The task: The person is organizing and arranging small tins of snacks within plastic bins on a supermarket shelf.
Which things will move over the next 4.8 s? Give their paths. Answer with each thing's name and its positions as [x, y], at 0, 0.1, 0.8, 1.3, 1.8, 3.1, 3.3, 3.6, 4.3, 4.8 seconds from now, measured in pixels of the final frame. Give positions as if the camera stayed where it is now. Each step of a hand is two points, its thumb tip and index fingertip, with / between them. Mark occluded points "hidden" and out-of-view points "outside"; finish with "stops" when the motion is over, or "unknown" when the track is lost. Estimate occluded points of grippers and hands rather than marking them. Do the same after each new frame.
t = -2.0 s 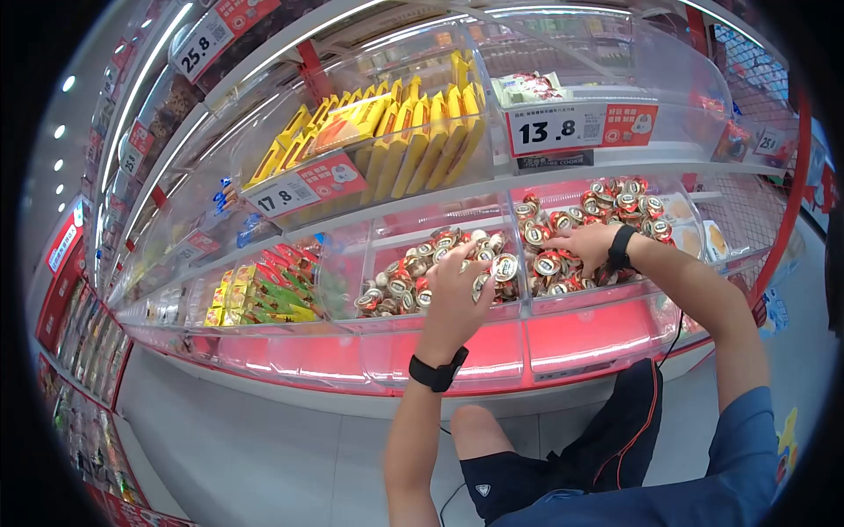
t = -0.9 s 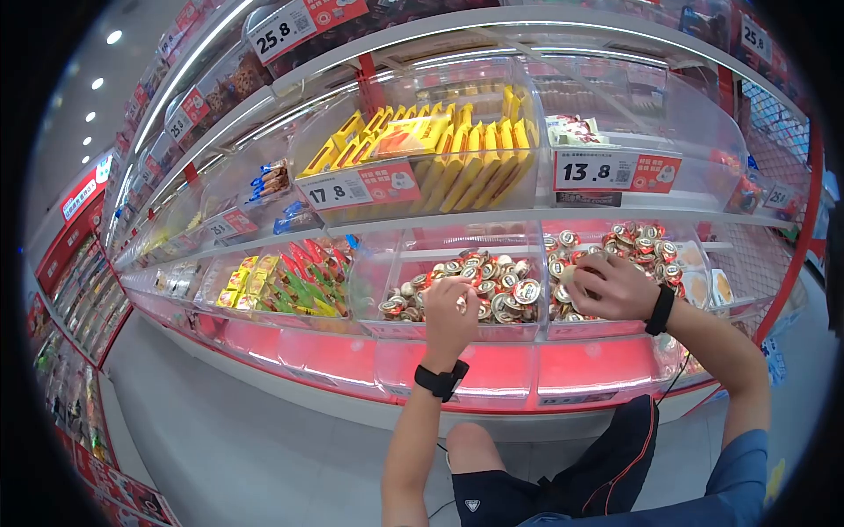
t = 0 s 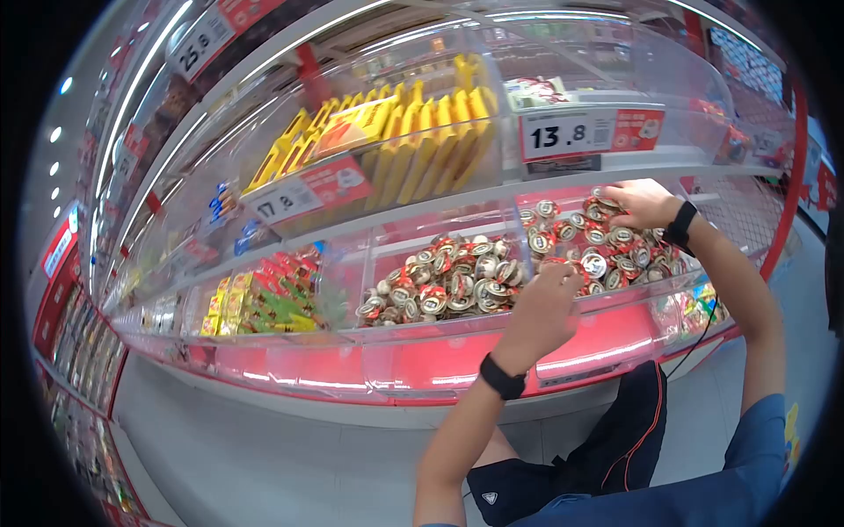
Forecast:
handful of red and gold snack cups: hidden hidden hidden [566, 261] [579, 238] [405, 266] [408, 267] [409, 266] hidden hidden
handful of red and gold snack cups: hidden hidden hidden hidden hidden [592, 206] [596, 213] [573, 229] hidden hidden
left hand: [571, 298]/[579, 285] [581, 284]/[582, 266] [593, 298]/[577, 264] [591, 303]/[580, 266] [581, 269]/[591, 243] [420, 260]/[406, 261] [421, 262]/[408, 264] stops
right hand: [614, 227]/[608, 197] [612, 231]/[600, 186] [605, 234]/[589, 194] [597, 247]/[586, 198] [594, 244]/[584, 200] [598, 209]/[582, 197] [602, 215]/[584, 198] [579, 234]/[558, 219] [518, 270]/[490, 241] [645, 281]/[635, 237]

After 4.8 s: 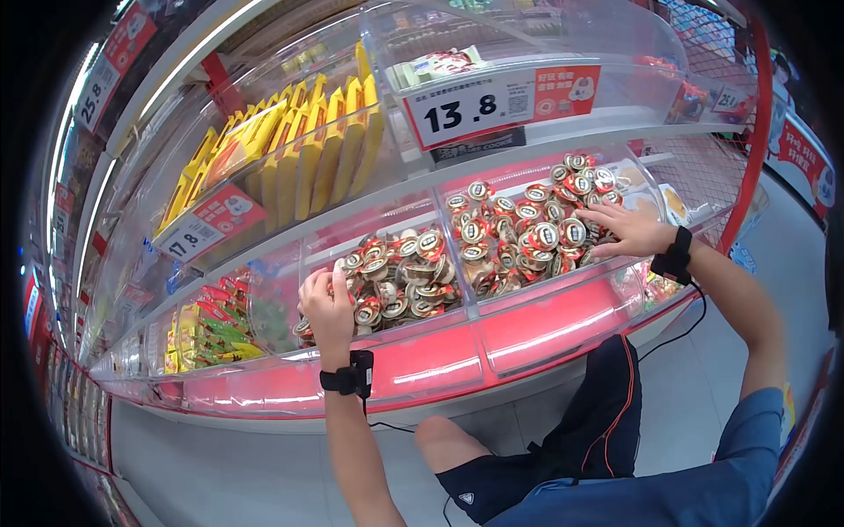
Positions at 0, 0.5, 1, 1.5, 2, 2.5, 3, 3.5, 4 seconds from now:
handful of red and gold snack cups: hidden hidden [536, 233] [536, 240] [544, 215] [553, 213] [365, 261] [366, 311] [366, 311]
left hand: [337, 272]/[338, 278] [572, 256]/[567, 220] [563, 282]/[546, 235] [556, 272]/[545, 247] [548, 241]/[540, 210] [555, 232]/[551, 195] [369, 277]/[356, 242] [368, 303]/[353, 275] [347, 292]/[340, 275]
right hand: [596, 260]/[581, 211] [573, 270]/[567, 218] [580, 263]/[563, 221] [578, 262]/[560, 223] [577, 253]/[563, 215] [580, 247]/[560, 219] [581, 246]/[558, 225] [571, 272]/[538, 228] [573, 259]/[548, 227]

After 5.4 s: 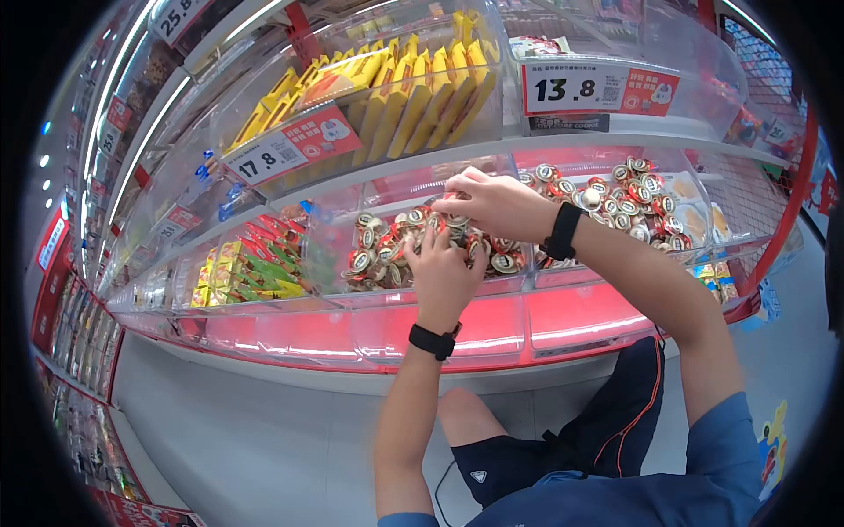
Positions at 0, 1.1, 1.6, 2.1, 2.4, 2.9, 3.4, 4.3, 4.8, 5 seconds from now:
handful of red and gold snack cups: hidden [537, 201] [541, 209] [549, 186] [556, 190] [525, 224] [429, 229] hidden hidden hidden
left hand: [477, 248]/[466, 254] [484, 249]/[461, 213] [486, 247]/[463, 215] [483, 246]/[458, 219] [481, 245]/[462, 224] [408, 278]/[409, 273] [372, 288]/[375, 287] [561, 258]/[568, 242] [600, 266]/[571, 220] [594, 264]/[562, 219]
right hand: [470, 218]/[437, 206] [545, 232]/[519, 181] [545, 236]/[525, 201] [566, 203]/[543, 187] [581, 224]/[549, 208] [546, 263]/[510, 260] [444, 256]/[405, 219] [652, 260]/[615, 196] [641, 256]/[588, 201] [620, 251]/[567, 192]

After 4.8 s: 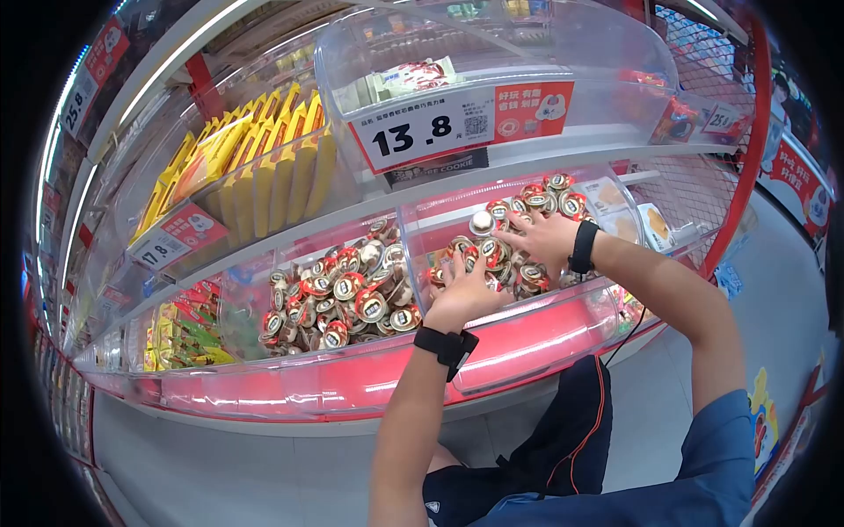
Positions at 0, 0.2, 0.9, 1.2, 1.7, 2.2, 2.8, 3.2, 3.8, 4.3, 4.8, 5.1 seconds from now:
left hand: [511, 304]/[479, 255] [507, 300]/[470, 255] [499, 294]/[481, 266] [493, 288]/[481, 269] [491, 294]/[479, 262] [488, 295]/[496, 274] [486, 296]/[488, 273] [490, 289]/[489, 274] [494, 284]/[503, 258] [513, 304]/[511, 265] stops
right hand: [562, 282]/[495, 232] [537, 280]/[472, 226] [525, 269]/[489, 240] [523, 275]/[484, 240] [528, 264]/[479, 228] [518, 268]/[486, 240] stops

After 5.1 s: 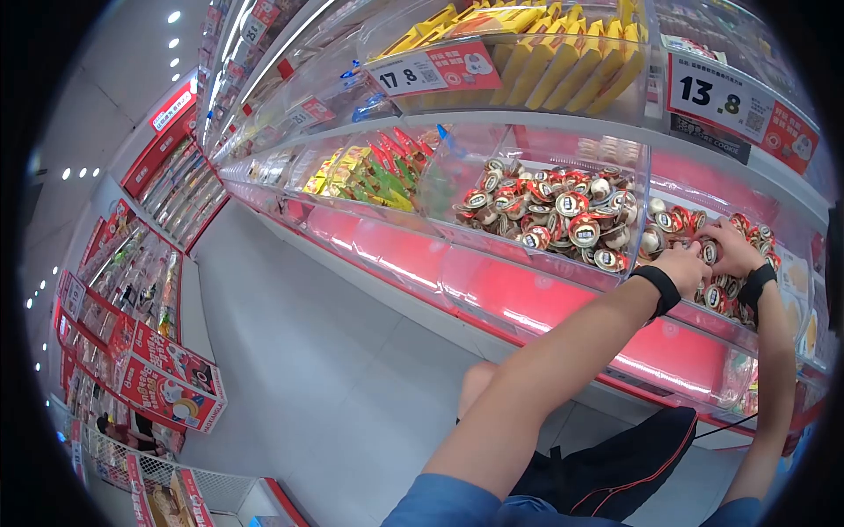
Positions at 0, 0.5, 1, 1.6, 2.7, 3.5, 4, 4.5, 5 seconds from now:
handful of red and gold snack cups: hidden hidden [702, 255] [703, 257] [499, 181] [502, 180] hidden hidden hidden
handful of red and gold snack cups: hidden hidden hidden hidden hidden [670, 217] [664, 226] [671, 231] [708, 200]
left hand: [687, 309]/[703, 280] [693, 300]/[703, 269] [690, 298]/[700, 270] [695, 281]/[707, 259] [509, 194]/[499, 171] [487, 167]/[484, 165] [487, 169]/[484, 171] stops
right hand: [708, 278]/[700, 239] [711, 271]/[702, 233] [713, 273]/[702, 237] [712, 274]/[701, 233] [708, 275]/[699, 237] [683, 273]/[668, 194] [669, 261]/[648, 208] [671, 259]/[648, 209] [692, 196]/[698, 184]

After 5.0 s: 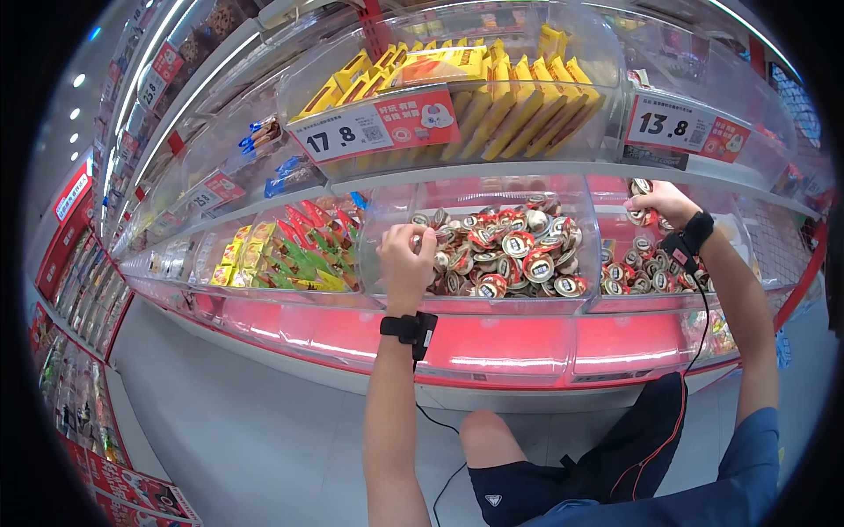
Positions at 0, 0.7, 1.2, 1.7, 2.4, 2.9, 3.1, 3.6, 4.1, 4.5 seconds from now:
handful of red and gold snack cups: [642, 203] [626, 279] [527, 211] hidden hidden hidden hidden hidden hidden hidden
handful of red and gold snack cups: hidden hidden hidden hidden hidden [626, 252] [626, 254] [630, 254] [655, 252] [444, 233]
left hand: [430, 230]/[426, 232] [596, 333]/[589, 285] [484, 266]/[473, 238] [557, 288]/[565, 272] [646, 300]/[629, 248] [629, 292]/[631, 252] [622, 298]/[633, 254] [637, 294]/[636, 247] [651, 273]/[667, 259] [460, 231]/[454, 217]
right hand: [627, 204]/[628, 191] [621, 292]/[593, 238] [501, 216]/[516, 183] [680, 281]/[659, 244] [671, 271]/[642, 227] [671, 264]/[651, 233] [668, 263]/[650, 236] [670, 250]/[652, 234] stops

